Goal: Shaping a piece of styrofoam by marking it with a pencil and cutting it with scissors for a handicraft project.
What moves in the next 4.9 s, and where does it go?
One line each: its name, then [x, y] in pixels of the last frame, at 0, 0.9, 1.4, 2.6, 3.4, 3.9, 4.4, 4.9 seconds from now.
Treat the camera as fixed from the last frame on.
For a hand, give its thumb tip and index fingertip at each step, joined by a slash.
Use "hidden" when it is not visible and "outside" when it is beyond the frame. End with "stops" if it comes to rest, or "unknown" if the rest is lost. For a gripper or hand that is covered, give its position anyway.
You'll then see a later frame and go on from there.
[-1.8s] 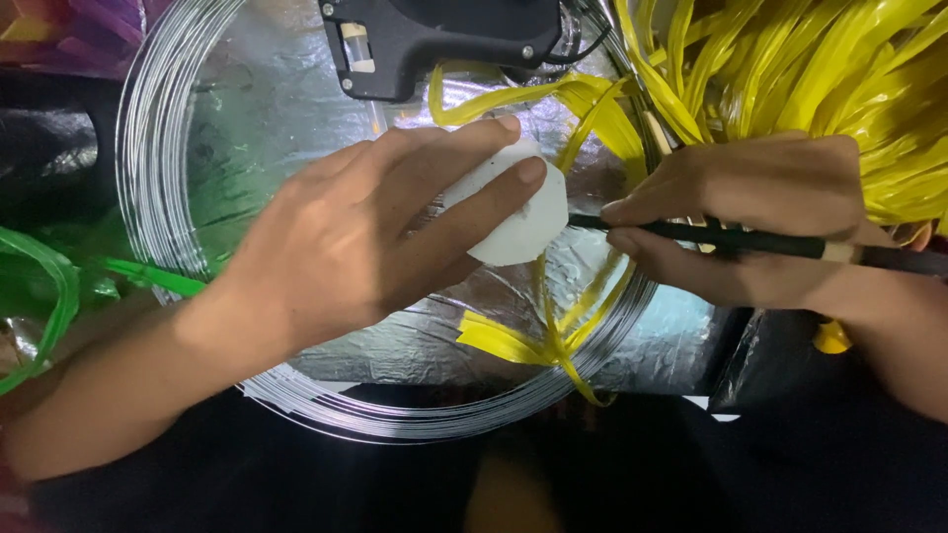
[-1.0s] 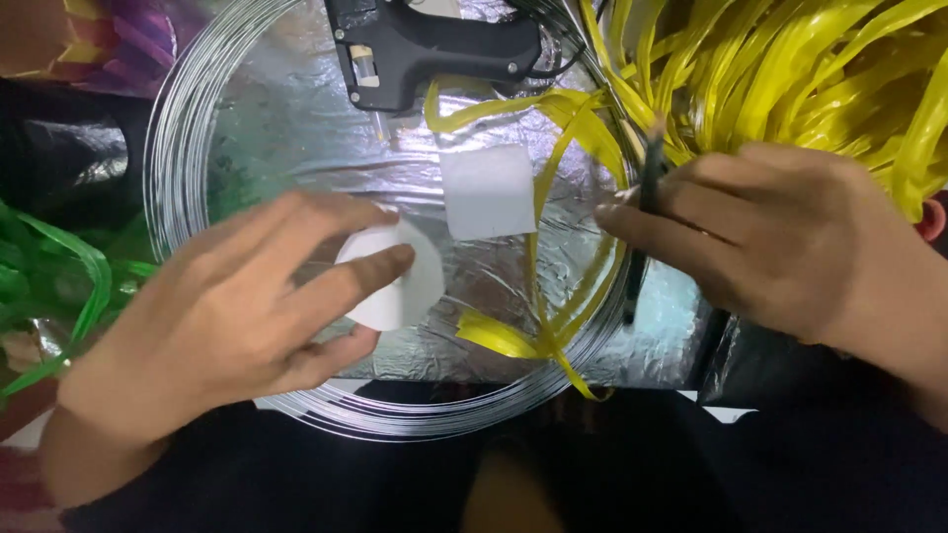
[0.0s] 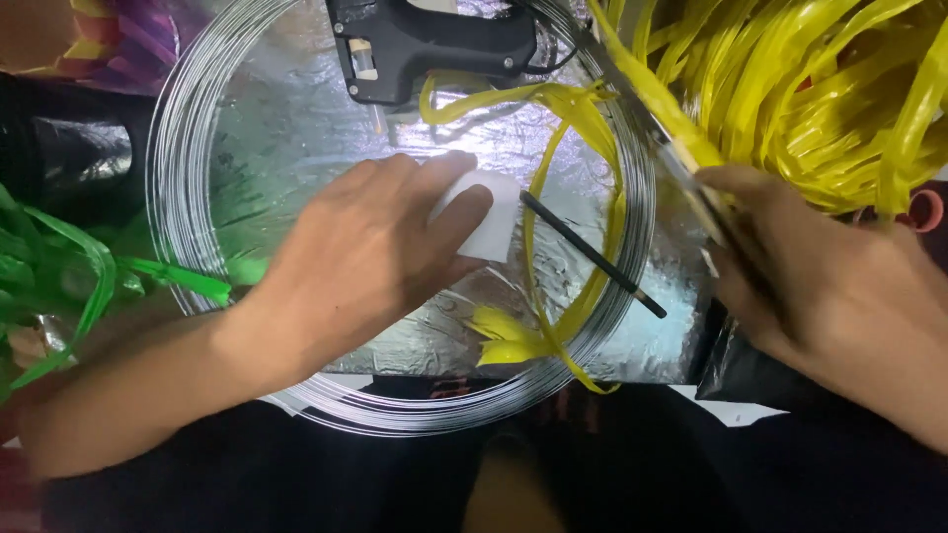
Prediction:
white styrofoam block: [483, 216] [490, 183] [513, 185] [497, 200] [497, 190] stops
cream-handled utility knife: [702, 204] [715, 211] [690, 184] [625, 208] [610, 212] [626, 209] [612, 208] [609, 209]
left hand: [480, 255]/[462, 207] [503, 228]/[478, 190] [505, 237]/[502, 176] [467, 250]/[485, 198] [479, 244]/[490, 197] [479, 243]/[490, 195] [480, 240]/[496, 192] [481, 241]/[498, 190]
right hand: [737, 253]/[716, 183] [750, 243]/[729, 189] [728, 203]/[717, 166] [664, 250]/[640, 204] [653, 262]/[620, 206] [683, 259]/[649, 210] [663, 256]/[625, 205] [654, 260]/[620, 203]

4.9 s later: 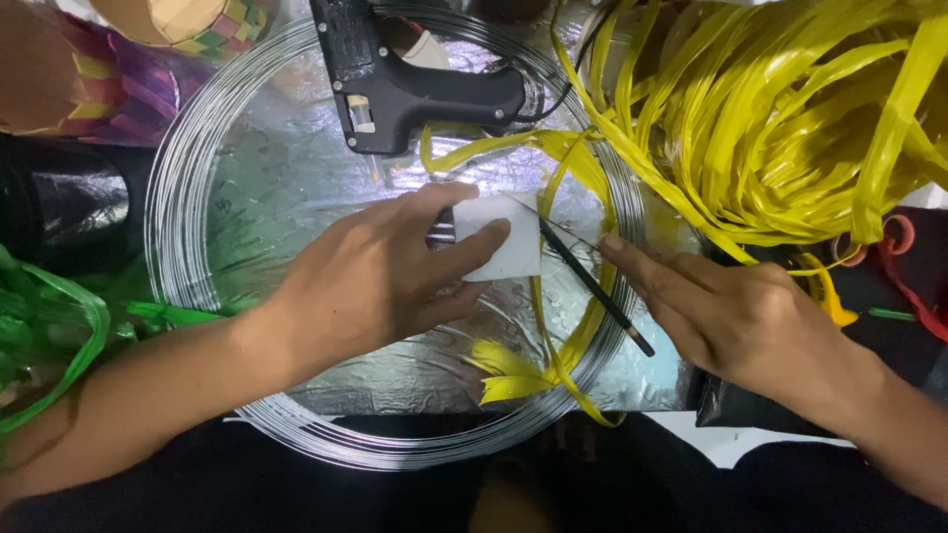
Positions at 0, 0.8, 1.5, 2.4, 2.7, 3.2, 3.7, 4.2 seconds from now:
white styrofoam block: [496, 237] [497, 236] [499, 235] [477, 237] [473, 233] [474, 232] [474, 230] [477, 224]
cream-handled utility knife: [598, 249] [601, 251] [599, 248] [568, 254] [570, 267] [559, 266] [561, 276] [547, 279]
left hand: [477, 283]/[492, 236] [472, 283]/[488, 236] [472, 284]/[488, 236] [456, 275]/[469, 225] [444, 281]/[473, 225] [447, 279]/[478, 223] [447, 276]/[480, 220] [490, 278]/[473, 221]
right hand: [644, 297]/[608, 245] [655, 299]/[613, 249] [656, 302]/[608, 247] [635, 312]/[589, 252] [629, 343]/[588, 272] [624, 343]/[574, 269] [636, 364]/[573, 288] [586, 373]/[566, 294]

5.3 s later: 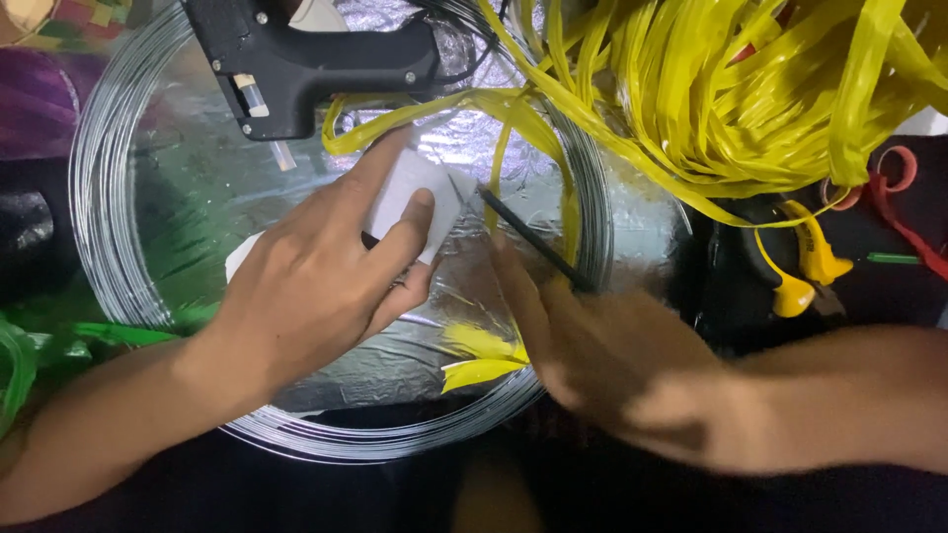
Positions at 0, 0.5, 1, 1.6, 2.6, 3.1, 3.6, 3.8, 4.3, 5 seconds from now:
white styrofoam block: [418, 204] [414, 202] [411, 202] [409, 202] [408, 198] [408, 198] [400, 212] [411, 228] [426, 277] [409, 349]
cream-handled utility knife: [490, 237] [503, 255] [497, 264] [480, 230] [494, 251] [530, 271] [607, 298] [654, 257] [513, 169] hidden
small styrofoam offcut: [464, 182] [464, 182] [464, 182] [464, 182] [464, 182] [472, 180] [472, 146] [438, 144] [438, 144] [398, 174]
left hand: [431, 257]/[415, 208] [429, 257]/[412, 204] [431, 257]/[421, 190] [428, 258]/[419, 194] [434, 254]/[419, 185] [436, 259]/[413, 196] [419, 281]/[421, 196] [435, 301]/[436, 226] [426, 338]/[461, 288] [423, 441]/[419, 306]
right hand: [549, 329]/[501, 258] [550, 354]/[519, 272] [555, 366]/[518, 280] [545, 332]/[494, 244] [547, 334]/[512, 266] [582, 376]/[538, 277] [632, 339]/[590, 270] [677, 318]/[648, 232] [527, 224]/[491, 208] [471, 166]/[456, 191]

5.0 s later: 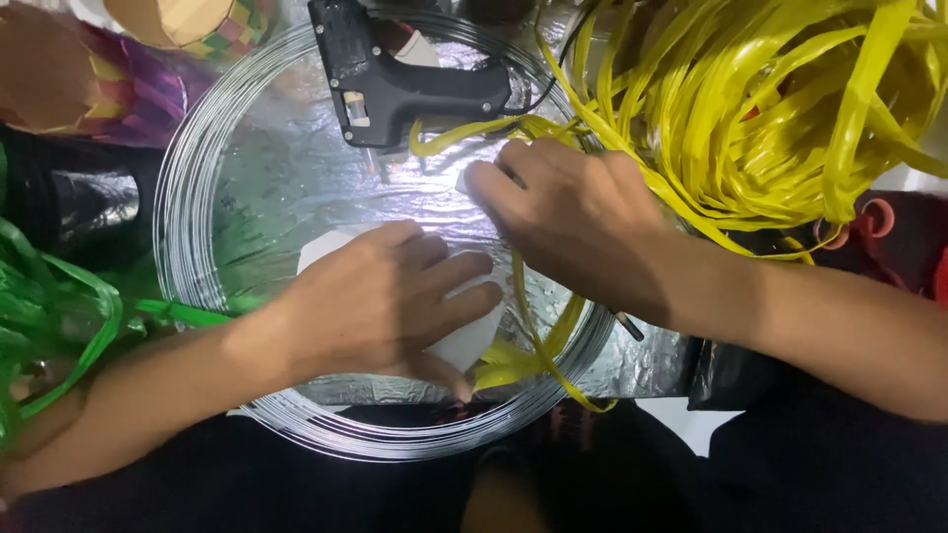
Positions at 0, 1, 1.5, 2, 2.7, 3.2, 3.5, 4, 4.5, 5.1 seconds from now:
white styrofoam block: [465, 329] [462, 305] [465, 306] [466, 289] [453, 284] [459, 272] [469, 265] [469, 247] [468, 212] [457, 231]
dark pencil: [625, 323] [625, 323] [625, 323] [625, 323] [565, 258] [587, 260] [579, 255] [558, 219] stops
cream-handled utility knife: hidden [666, 284] [666, 284] [666, 284] [666, 284] [666, 284] [666, 284] [629, 231] [699, 237] [640, 239]
left hand: [477, 408]/[473, 294] [471, 359]/[472, 258] [478, 362]/[471, 264] [462, 331]/[486, 255] [476, 339]/[466, 255] [483, 313]/[478, 230] [478, 304]/[482, 234] [471, 277]/[498, 222] [414, 233]/[497, 217] [468, 253]/[458, 228]

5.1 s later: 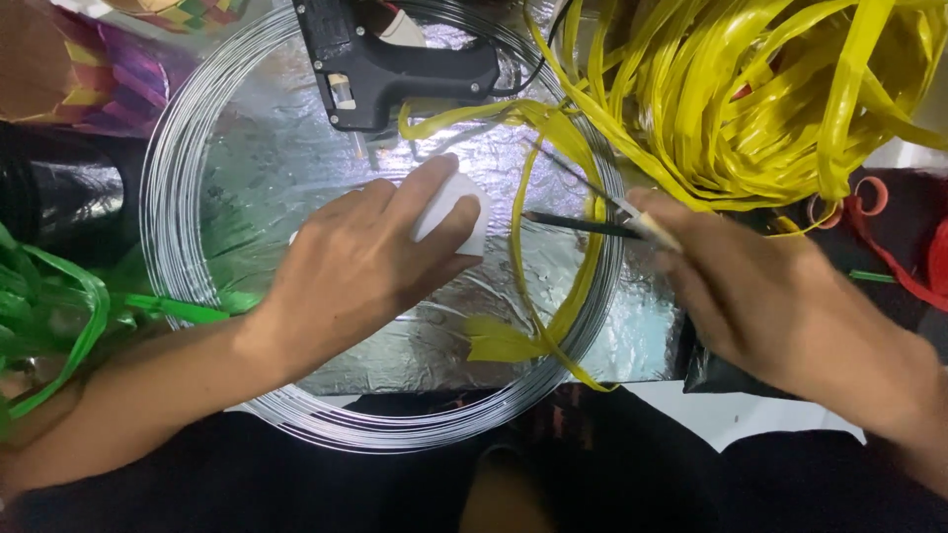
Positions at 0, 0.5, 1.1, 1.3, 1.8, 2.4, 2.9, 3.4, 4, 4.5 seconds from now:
white styrofoam block: [452, 215] [470, 230] [472, 208] [474, 206] stops
cream-handled utility knife: [637, 218] [615, 215] [565, 203] [555, 197] [540, 190] [543, 189] [544, 188] [542, 187] [536, 182] [533, 185]
left hand: [464, 237]/[453, 211] [471, 266]/[434, 226] [478, 239]/[429, 213] [471, 243]/[453, 202] [454, 222]/[459, 201] [445, 220]/[460, 201] [437, 214]/[459, 199] [448, 221]/[461, 201] [430, 214]/[461, 195] [418, 208]/[462, 196]
right hand: [674, 273]/[639, 201] [637, 275]/[613, 203] [616, 269]/[582, 212] [622, 257]/[580, 203] [621, 256]/[573, 202] [632, 249]/[580, 202] [628, 249]/[578, 203] [631, 248]/[576, 201] [616, 261]/[573, 203] [626, 258]/[572, 206]

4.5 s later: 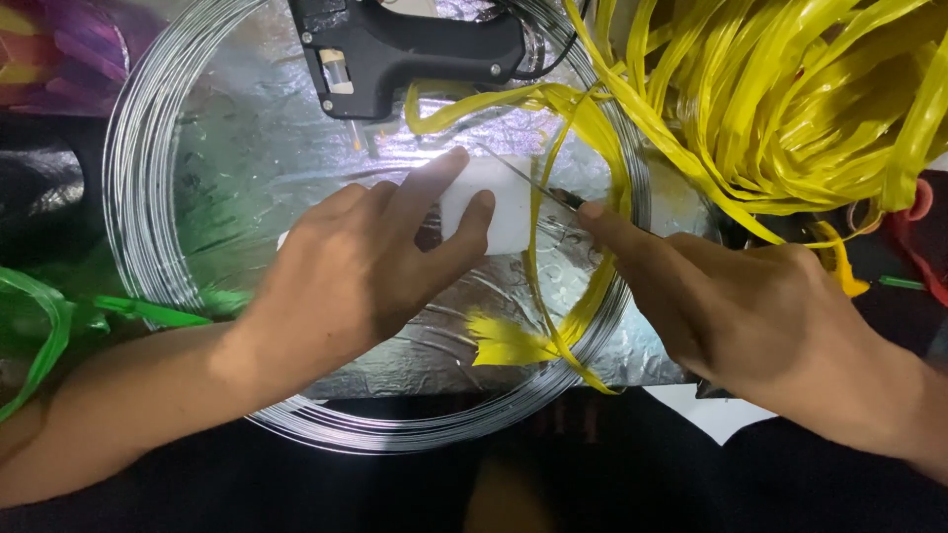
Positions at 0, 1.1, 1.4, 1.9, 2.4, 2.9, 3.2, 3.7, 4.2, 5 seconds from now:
cream-handled utility knife: [575, 212] [577, 219] [573, 214] [554, 204] [529, 190] [520, 181] [516, 180] [521, 185] [530, 191] [551, 212]
left hand: [424, 213]/[476, 202] [435, 217]/[473, 200] [446, 228]/[466, 204] [443, 219]/[465, 204] [435, 215]/[468, 199] [451, 237]/[469, 200] [438, 219]/[471, 207] [439, 207]/[470, 203] [453, 209]/[470, 200] [438, 200]/[479, 200]
right hand: [657, 273]/[603, 217] [687, 309]/[595, 225] [700, 300]/[594, 215] [690, 291]/[570, 204] [646, 261]/[553, 186] [638, 242]/[538, 173] [643, 238]/[539, 173] [644, 248]/[541, 175] [652, 296]/[551, 200] [664, 295]/[569, 224]

